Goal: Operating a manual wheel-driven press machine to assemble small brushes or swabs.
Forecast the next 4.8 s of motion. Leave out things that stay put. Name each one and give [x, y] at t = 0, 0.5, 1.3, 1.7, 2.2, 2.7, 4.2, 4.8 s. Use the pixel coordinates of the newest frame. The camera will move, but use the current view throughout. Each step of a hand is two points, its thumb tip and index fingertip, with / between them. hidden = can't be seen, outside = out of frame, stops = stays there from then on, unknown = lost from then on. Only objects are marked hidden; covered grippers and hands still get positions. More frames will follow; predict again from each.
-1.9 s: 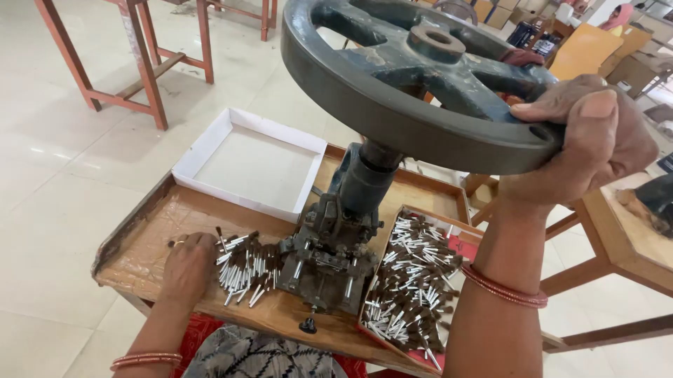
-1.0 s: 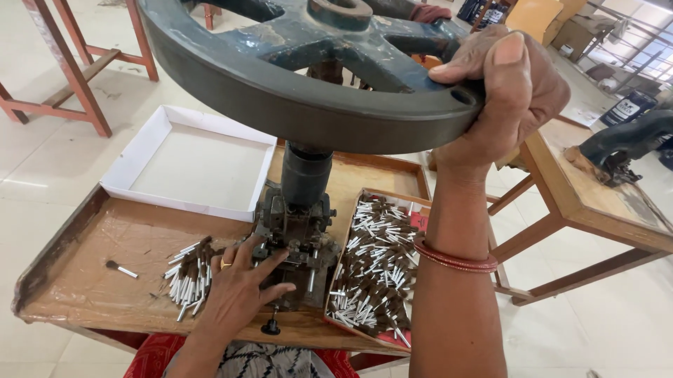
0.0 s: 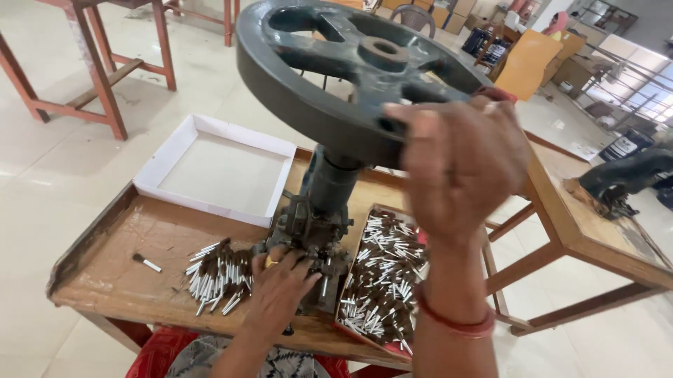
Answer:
dark metal press flywheel: [379, 71] [405, 72] [397, 68] [402, 71] [406, 72] [397, 70] [405, 81] [398, 72]
left hand: [312, 274]/[305, 260] [263, 242]/[251, 250] [311, 266]/[305, 257] [312, 292]/[308, 260] [319, 276]/[314, 261] [222, 249]/[215, 256] [318, 290]/[308, 269] [358, 303]/[363, 292]
right hand: [441, 111]/[414, 127] [549, 108]/[494, 132] [523, 105]/[466, 119] [523, 111]/[471, 132] [496, 120]/[454, 131] [517, 134]/[497, 118] [475, 119]/[446, 146] [549, 108]/[490, 130]

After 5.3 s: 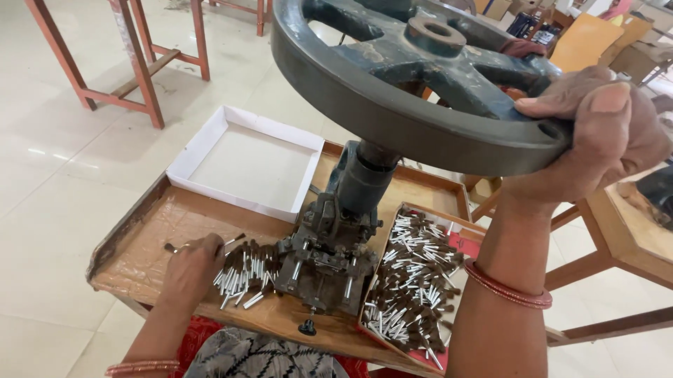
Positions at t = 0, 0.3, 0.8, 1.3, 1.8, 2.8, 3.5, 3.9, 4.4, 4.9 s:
dark metal press flywheel: [431, 55] [429, 53] [437, 50] [411, 56] [431, 58] [423, 52] [429, 51] [437, 64] [425, 59] [424, 55]
small brown-bristled brush: [231, 240] [317, 262] [330, 255] hidden hidden hidden hidden hidden hidden hidden
small brown-bristled brush: hidden hidden hidden hidden hidden [278, 268] [322, 256] hidden hidden hidden
left hand: [221, 253]/[215, 246] [317, 269]/[313, 263] [332, 299]/[326, 259] [328, 277]/[320, 265] [282, 286]/[284, 252] [282, 273]/[280, 262] [327, 293]/[320, 259] [326, 273]/[320, 267] [339, 278]/[324, 283] [255, 259]/[251, 251]
right hand: [616, 94]/[545, 120] [630, 92]/[547, 126] [637, 90]/[568, 118] [430, 110]/[406, 117] [586, 107]/[527, 111] [604, 91]/[532, 114] [606, 94]/[523, 116] [393, 92]/[388, 115] [591, 105]/[524, 123] [613, 93]/[536, 117]

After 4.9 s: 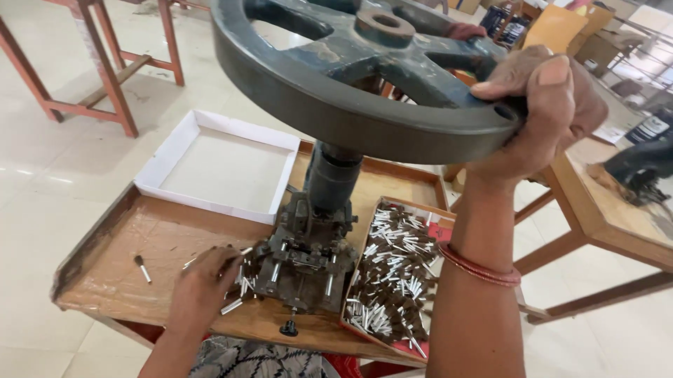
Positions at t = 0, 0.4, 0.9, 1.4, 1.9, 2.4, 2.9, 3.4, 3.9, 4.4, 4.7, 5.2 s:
dark metal press flywheel: [381, 44] [378, 45] [386, 43] [370, 57] [369, 46] [380, 53] [377, 49] [379, 62] [370, 51] [388, 52] [376, 52] [388, 45]
small brown-bristled brush: [238, 257] [307, 252] [313, 252] hidden hidden hidden hidden hidden hidden hidden hidden hidden
small brown-bristled brush: hidden hidden hidden hidden hidden [208, 252] [307, 257] [309, 256] hidden hidden hidden hidden
small brown-bristled brush: hidden hidden hidden hidden hidden hidden hidden hidden hidden [209, 254] [300, 265] [311, 253]
left hand: [238, 262]/[234, 253] [320, 274]/[304, 249] [317, 292]/[310, 256] [315, 271]/[302, 262] [371, 304]/[369, 287] [193, 259]/[191, 262] [318, 267]/[304, 254] [312, 284]/[306, 262] [344, 286]/[361, 274] [199, 263]/[195, 262] [299, 275]/[299, 267] [317, 289]/[309, 256]
right hand: [559, 70]/[494, 100] [558, 65]/[490, 99] [569, 65]/[505, 99] [337, 88]/[346, 114] [519, 85]/[462, 104] [537, 77]/[480, 102] [546, 68]/[487, 103] [457, 93]/[429, 136] [542, 78]/[487, 109] [552, 84]/[499, 100] [551, 83]/[499, 104] [571, 75]/[507, 110]

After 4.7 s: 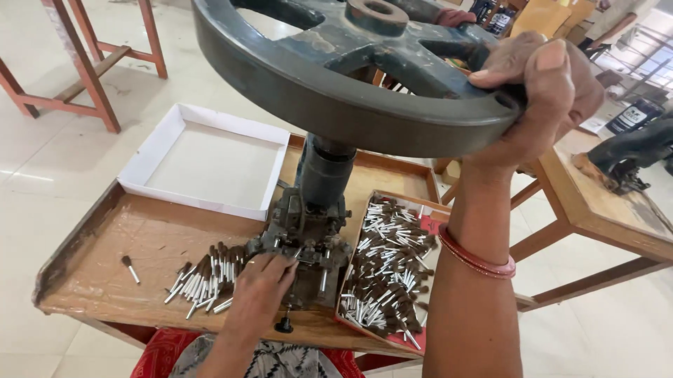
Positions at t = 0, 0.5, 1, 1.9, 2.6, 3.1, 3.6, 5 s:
dark metal press flywheel: [373, 34] [388, 25] [380, 22] [371, 36] [388, 33] [377, 35] hidden [390, 37]
small brown-bristled brush: [293, 259] [304, 247] hidden hidden hidden hidden hidden hidden
small brown-bristled brush: hidden hidden hidden [246, 267] [307, 249] hidden hidden hidden
left hand: [292, 270]/[292, 261] [311, 283]/[302, 250] [310, 265]/[301, 252] [245, 270]/[243, 262] [311, 281]/[302, 252] [328, 277]/[345, 264] [173, 294]/[167, 292] [314, 268]/[305, 258]
right hand: [558, 67]/[501, 90] [581, 57]/[510, 96] [525, 74]/[469, 95] [558, 66]/[512, 80] [492, 68]/[452, 111] [570, 65]/[511, 95] unknown

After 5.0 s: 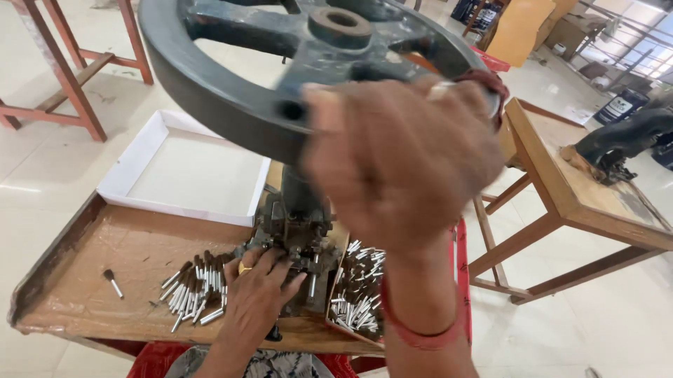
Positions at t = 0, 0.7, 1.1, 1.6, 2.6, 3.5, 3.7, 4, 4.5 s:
dark metal press flywheel: [336, 44] [356, 32] [339, 42] [348, 32] [357, 44] [342, 43] [348, 43] [337, 58] [352, 49]
small brown-bristled brush: hidden hidden [282, 265] [292, 255] hidden hidden hidden hidden hidden
left hand: [299, 276]/[289, 266] [175, 286]/[175, 278] [281, 272]/[275, 265] [300, 296]/[289, 262] [219, 301]/[224, 273] [307, 293]/[289, 257] [300, 294]/[291, 262] [299, 277]/[290, 269] [316, 286]/[312, 281]
right hand: [345, 85]/[340, 116] [547, 69]/[518, 60] [524, 65]/[472, 93] [538, 54]/[475, 93] [532, 66]/[480, 93] [521, 59]/[466, 99] [520, 71]/[460, 107] [261, 80]/[287, 118] [523, 66]/[480, 95]

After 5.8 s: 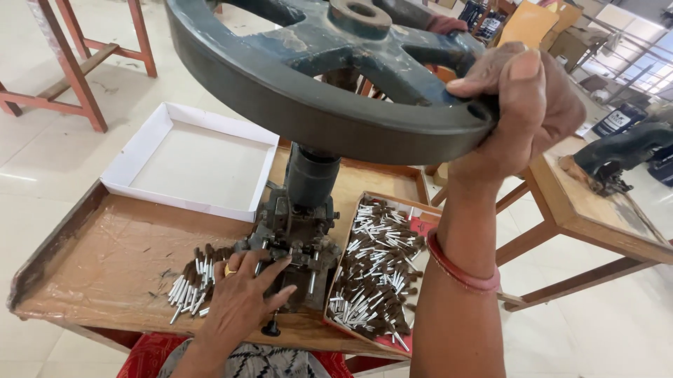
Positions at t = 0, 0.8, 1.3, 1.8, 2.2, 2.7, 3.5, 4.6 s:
dark metal press flywheel: [356, 36] [371, 49] [347, 52] [351, 40] [353, 42] [337, 68] [354, 48] [350, 39]
small brown-bristled brush: hidden hidden [161, 280] [287, 261] [291, 258] hidden hidden hidden
small brown-bristled brush: hidden hidden hidden hidden hidden hidden [161, 274] [289, 256]
left hand: [295, 291]/[286, 258] [329, 303]/[332, 286] [159, 295]/[154, 289] [291, 268]/[282, 263] [300, 298]/[287, 260] [299, 282]/[290, 269] [165, 281]/[163, 276] [294, 295]/[285, 261]
right hand: [540, 66]/[476, 101] [498, 70]/[458, 96] [497, 71]/[466, 94] [527, 71]/[467, 101] [529, 73]/[469, 102] [321, 79]/[327, 117] [511, 82]/[471, 99] [530, 66]/[476, 101]

